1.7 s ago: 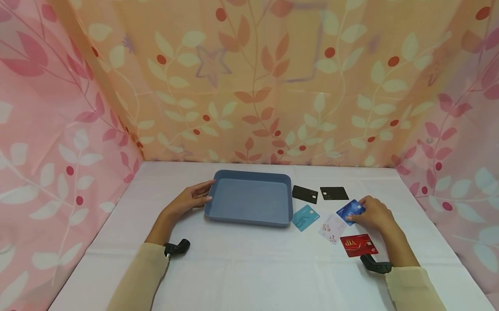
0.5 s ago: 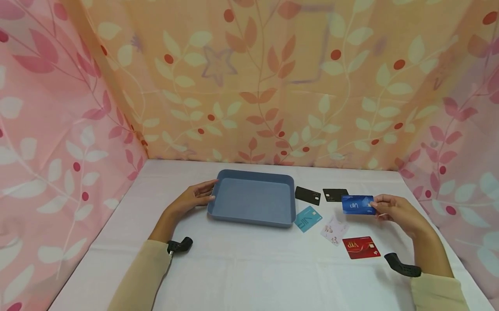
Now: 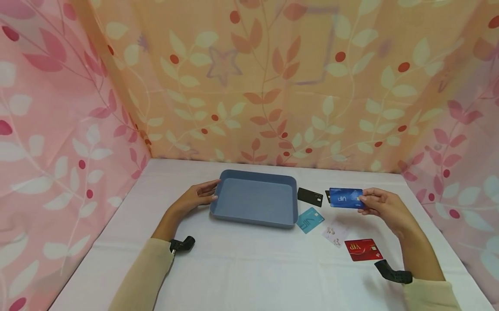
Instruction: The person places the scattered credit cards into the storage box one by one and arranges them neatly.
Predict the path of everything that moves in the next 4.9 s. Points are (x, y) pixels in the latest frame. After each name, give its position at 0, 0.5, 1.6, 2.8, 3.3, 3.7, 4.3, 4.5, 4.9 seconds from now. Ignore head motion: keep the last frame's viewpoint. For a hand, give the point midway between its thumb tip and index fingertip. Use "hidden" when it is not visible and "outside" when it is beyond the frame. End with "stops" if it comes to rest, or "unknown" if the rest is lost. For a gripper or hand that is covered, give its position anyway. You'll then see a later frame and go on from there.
dark blue credit card: (346, 198) (331, 198) (298, 193) (264, 183) (252, 183) (242, 185) (237, 184) stops
right hand: (360, 198) (345, 196) (312, 188) (275, 180) (261, 181) (251, 183) (245, 183) stops

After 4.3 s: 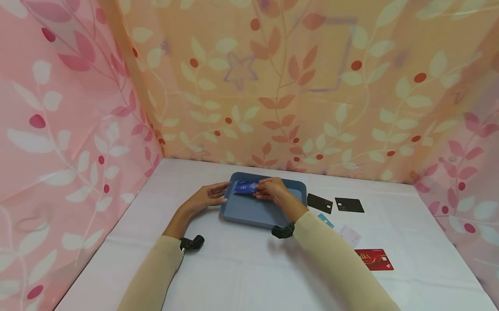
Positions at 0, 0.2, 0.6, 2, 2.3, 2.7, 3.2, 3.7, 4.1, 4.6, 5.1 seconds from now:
right hand: (255, 186) (255, 185) (252, 186) (253, 185) (254, 185) (255, 186) (257, 187) (260, 192) (270, 192) (291, 189) (314, 187)

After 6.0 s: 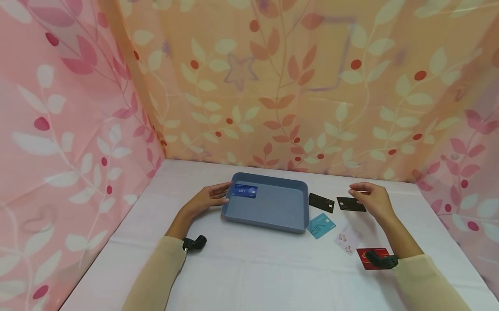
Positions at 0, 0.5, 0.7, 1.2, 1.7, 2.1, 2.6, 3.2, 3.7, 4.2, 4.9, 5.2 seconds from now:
right hand: (351, 189) (355, 198) (355, 201) (355, 208) (356, 209) (356, 206) (358, 207) (359, 207) (363, 204) (365, 203) (358, 198) (353, 195)

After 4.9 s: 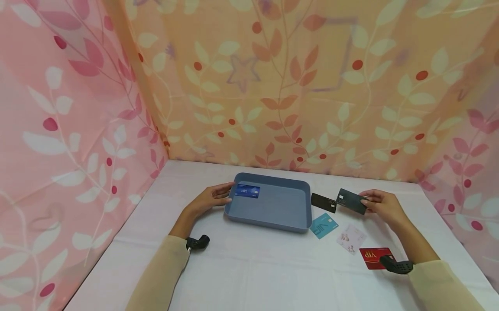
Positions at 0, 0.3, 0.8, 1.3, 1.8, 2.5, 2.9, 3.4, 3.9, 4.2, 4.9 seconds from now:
black credit card: (352, 201) (347, 199) (338, 197) (329, 197) (315, 196) (293, 193) (286, 192) (279, 194) (276, 195) (276, 193) (272, 193)
right hand: (361, 198) (356, 195) (348, 193) (338, 194) (323, 192) (301, 189) (293, 188) (286, 189) (282, 189) (281, 188) (278, 189)

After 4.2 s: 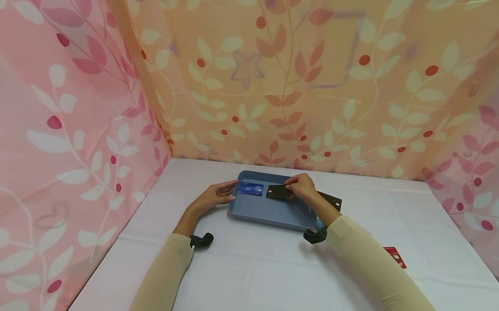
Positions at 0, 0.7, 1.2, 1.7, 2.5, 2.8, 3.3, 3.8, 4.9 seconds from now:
right hand: (285, 186) (282, 187) (281, 188) (281, 188) (281, 189) (281, 188) (284, 190) (297, 194) (347, 213)

